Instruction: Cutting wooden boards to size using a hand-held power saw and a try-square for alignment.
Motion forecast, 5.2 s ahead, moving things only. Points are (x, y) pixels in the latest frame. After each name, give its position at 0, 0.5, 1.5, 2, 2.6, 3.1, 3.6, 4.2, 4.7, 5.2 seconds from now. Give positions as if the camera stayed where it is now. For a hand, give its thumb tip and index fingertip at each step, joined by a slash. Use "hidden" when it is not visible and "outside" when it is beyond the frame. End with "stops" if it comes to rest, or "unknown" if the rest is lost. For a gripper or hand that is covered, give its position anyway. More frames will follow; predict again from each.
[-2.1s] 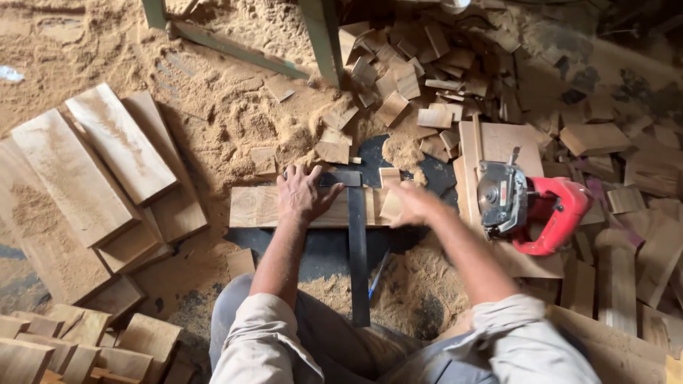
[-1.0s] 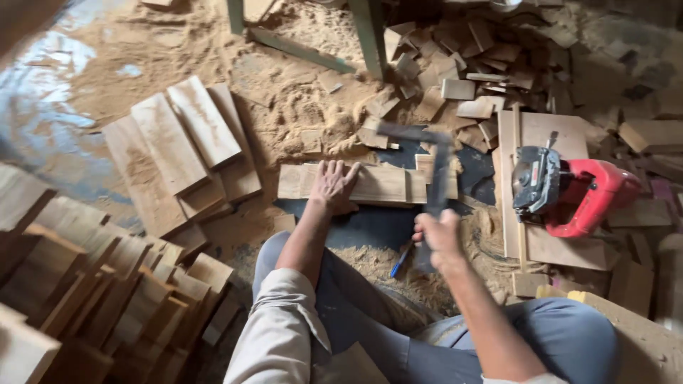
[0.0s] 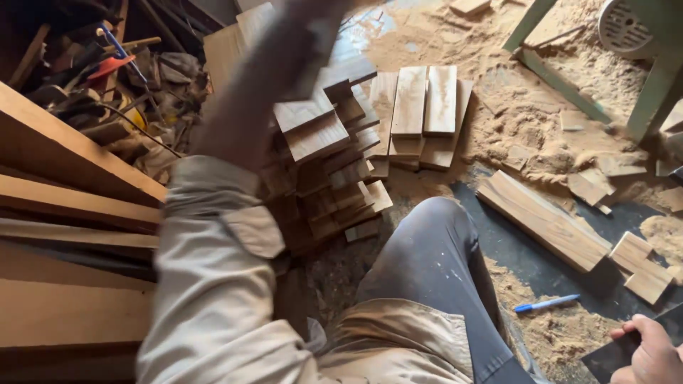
black metal try-square: (664, 329) outside (631, 329) (679, 336) (640, 350) (662, 361) outside (596, 322) (670, 335) outside
light wooden board: (449, 72) (332, 53) hidden hidden hidden hidden hidden hidden hidden hidden
tan wooden board: (409, 101) (409, 101) (409, 101) (409, 101) (430, 103) (543, 131) (572, 244) (527, 291) stops
pale wooden board with brown grain: (441, 99) (441, 99) (441, 99) (441, 99) (441, 99) (441, 99) (441, 99) (462, 102) (518, 122) (600, 268)
right hand: (638, 322)/(634, 331) (622, 334)/(630, 338) (593, 360)/(592, 362) (606, 360)/(612, 365) (589, 373)/(587, 378) (607, 376)/(606, 381) (624, 382)/outside (549, 366)/(550, 373) (589, 361)/(595, 370) outside

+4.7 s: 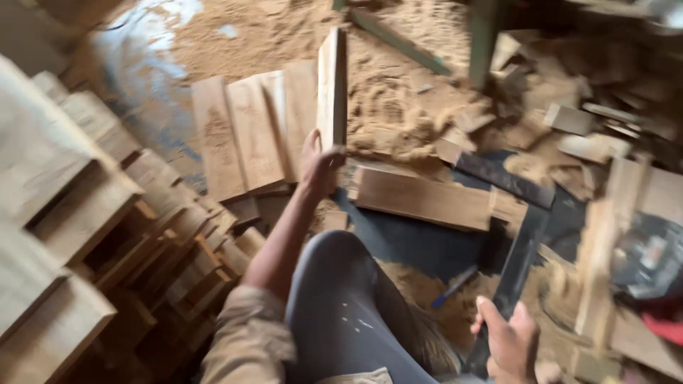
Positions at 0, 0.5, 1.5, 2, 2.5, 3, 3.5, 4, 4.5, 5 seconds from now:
black metal try-square: (525, 245) (586, 284) (464, 223) (452, 230) (438, 234) stops
red power saw with wooden base plate: (656, 272) (656, 272) (656, 272) (656, 272) (668, 292) (664, 292) (517, 280) (502, 270) (506, 263) (509, 261)
pale wooden board with brown grain: (332, 94) (472, 223) (440, 198) (439, 208) (424, 199) (415, 196) (411, 192) (405, 191) (401, 185) (402, 185)
left hand: (339, 149)/(319, 128) (389, 226)/(413, 175) (450, 193)/(436, 158) (450, 199)/(435, 162) (447, 190)/(431, 164) (444, 187)/(430, 163) (445, 186)/(431, 163) stops
right hand: (480, 300)/(487, 303) (523, 331)/(532, 334) (439, 268)/(446, 270) (429, 274)/(435, 273) outside outside (539, 283)/(543, 280) (517, 276)/(518, 274) (521, 271)/(522, 268) (525, 269)/(524, 266)

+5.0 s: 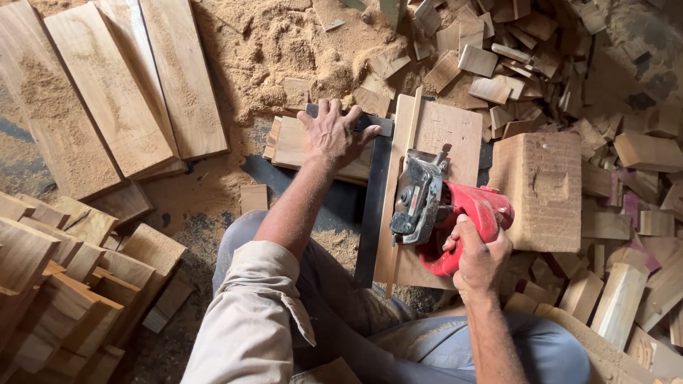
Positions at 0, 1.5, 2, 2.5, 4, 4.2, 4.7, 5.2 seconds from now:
black metal try-square: (376, 188) (375, 182) (376, 182) (374, 180) (378, 186) (380, 185) (385, 152) (480, 140)
red power saw with wooden base plate: (441, 207) (441, 169) (439, 158) (438, 136) (583, 200) stops
pale wooden board with brown grain: (341, 148) (337, 144) (335, 142) (334, 141) (343, 152) (345, 152) (344, 123) (343, 129)
left hand: (379, 131)/(356, 113) (376, 124)/(354, 110) (374, 123)/(352, 111) (374, 123)/(351, 108) (384, 129)/(361, 111) (386, 127)/(364, 109) (384, 102)/(361, 81) (345, 136)/(356, 100)
right hand: (462, 218)/(461, 215) (469, 175)/(468, 168) (469, 160)/(470, 153) (470, 131)/(467, 122) (410, 199)/(425, 142) (425, 183)/(427, 140) (365, 199)/(370, 203) (423, 197)/(431, 196)

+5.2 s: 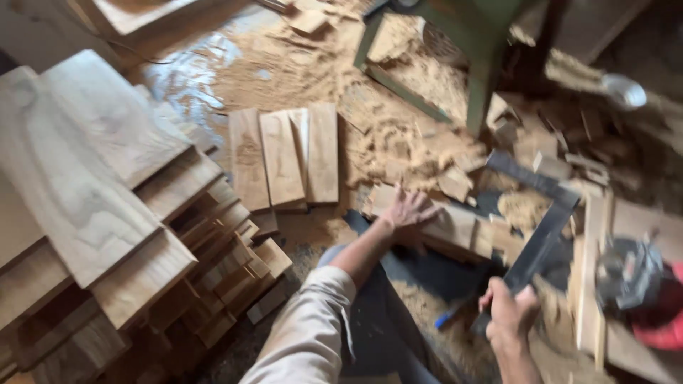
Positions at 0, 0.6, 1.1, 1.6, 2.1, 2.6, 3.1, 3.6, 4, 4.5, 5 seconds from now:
black metal try-square: (544, 235) (534, 270) (489, 252) (446, 245) (442, 250) stops
red power saw with wooden base plate: (644, 286) (644, 286) (644, 286) (644, 286) (641, 309) (600, 302) (500, 281) (497, 270) (497, 267) (497, 264) (496, 258)
pale wooden board with brown grain: (425, 217) (438, 227) (436, 220) (431, 222) (428, 222) (424, 221) (417, 218) stops
left hand: (425, 222)/(438, 196) (429, 240)/(450, 205) (426, 234)/(433, 199) (444, 208)/(435, 186) (444, 207)/(434, 186) (444, 209)/(434, 186) (443, 208)/(431, 186) stops
right hand: (490, 278)/(498, 280) (490, 315)/(496, 318) (460, 295)/(468, 297) (427, 288)/(436, 289) outside (627, 298)/(646, 293) (521, 286)/(526, 283) (518, 280)/(518, 280) (518, 276)/(518, 275) (519, 272)/(517, 271) (519, 265)/(519, 262)

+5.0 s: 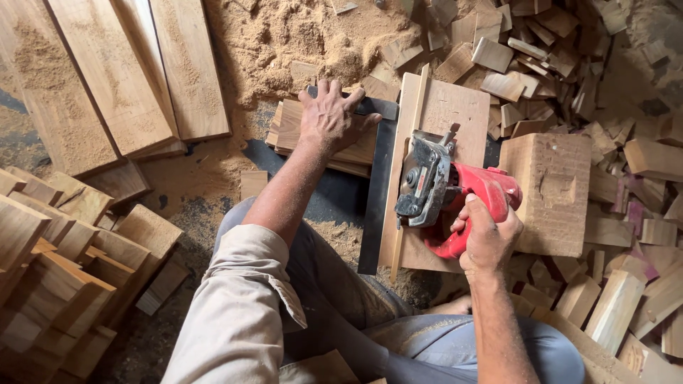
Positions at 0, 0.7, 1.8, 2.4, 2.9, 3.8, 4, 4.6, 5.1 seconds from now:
black metal try-square: (379, 173) (379, 171) (378, 168) (377, 168) (377, 169) (376, 177) (381, 175) (396, 175) (533, 185)
red power saw with wooden base plate: (446, 190) (448, 172) (451, 142) (465, 118) (569, 216) (571, 211) stops
pale wooden board with brown grain: (344, 133) (341, 132) (337, 128) (335, 132) (341, 128) (342, 138) (342, 134) (347, 137) (364, 145)
small brown-grained wooden offcut: hidden hidden hidden hidden (432, 147) (415, 152) (460, 94) (459, 26) (459, 26)
left hand: (379, 119)/(359, 93) (378, 116)/(356, 94) (376, 112)/(354, 95) (372, 112)/(351, 92) (383, 116)/(369, 86) (378, 120)/(363, 89) (381, 118)/(366, 85) (366, 133)/(361, 92) (397, 178)/(364, 149)
right hand: (472, 196)/(471, 191) (474, 175)/(474, 171) (477, 138)/(480, 135) (495, 104)/(492, 101) (609, 219)/(619, 209) (415, 183)/(424, 121) (451, 125)/(494, 68) (373, 227)/(382, 227) (461, 238)/(465, 242)

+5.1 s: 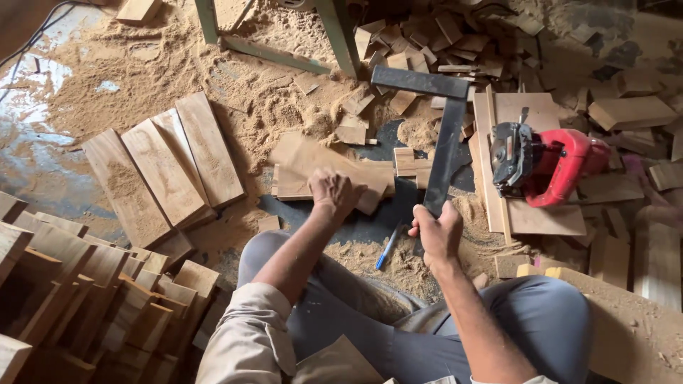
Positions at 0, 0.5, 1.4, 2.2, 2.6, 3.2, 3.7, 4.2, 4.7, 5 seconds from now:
black metal try-square: (447, 144) (386, 179) (344, 195) (333, 200) stops
red power saw with wooden base plate: (537, 162) (537, 162) (537, 162) (518, 162) (452, 178) (396, 206) (399, 204) (399, 201) stops
pale wooden board with brown grain: (331, 173) (321, 177) (315, 178) (304, 178) stops
left hand: (365, 188)/(334, 177) (342, 194)/(345, 169) (333, 159)/(316, 141) (325, 158)/(309, 144) stops
right hand: (417, 206)/(423, 209) (379, 226)/(385, 227) (342, 246)/(357, 242) (525, 142)/(527, 139) (453, 162)/(459, 152) (393, 198)/(395, 200) (394, 195)/(395, 194) (395, 192)/(395, 192) stops

